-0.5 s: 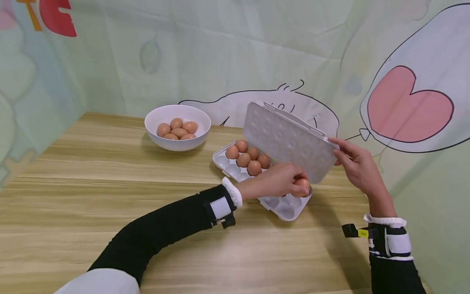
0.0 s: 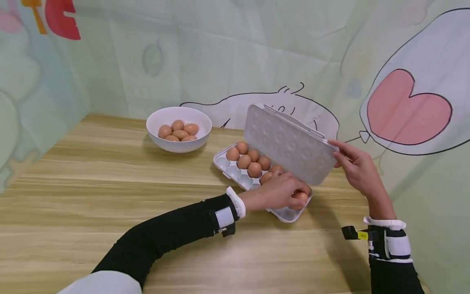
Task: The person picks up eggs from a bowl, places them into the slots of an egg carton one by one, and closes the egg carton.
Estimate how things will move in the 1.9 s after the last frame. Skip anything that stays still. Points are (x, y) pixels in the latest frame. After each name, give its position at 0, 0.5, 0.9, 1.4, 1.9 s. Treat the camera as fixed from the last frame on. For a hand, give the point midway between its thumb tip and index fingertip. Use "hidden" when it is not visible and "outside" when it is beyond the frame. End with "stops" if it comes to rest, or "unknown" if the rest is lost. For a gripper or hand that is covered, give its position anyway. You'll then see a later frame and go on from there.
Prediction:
left hand: (292, 201) (286, 199) (286, 200) (282, 189) unknown

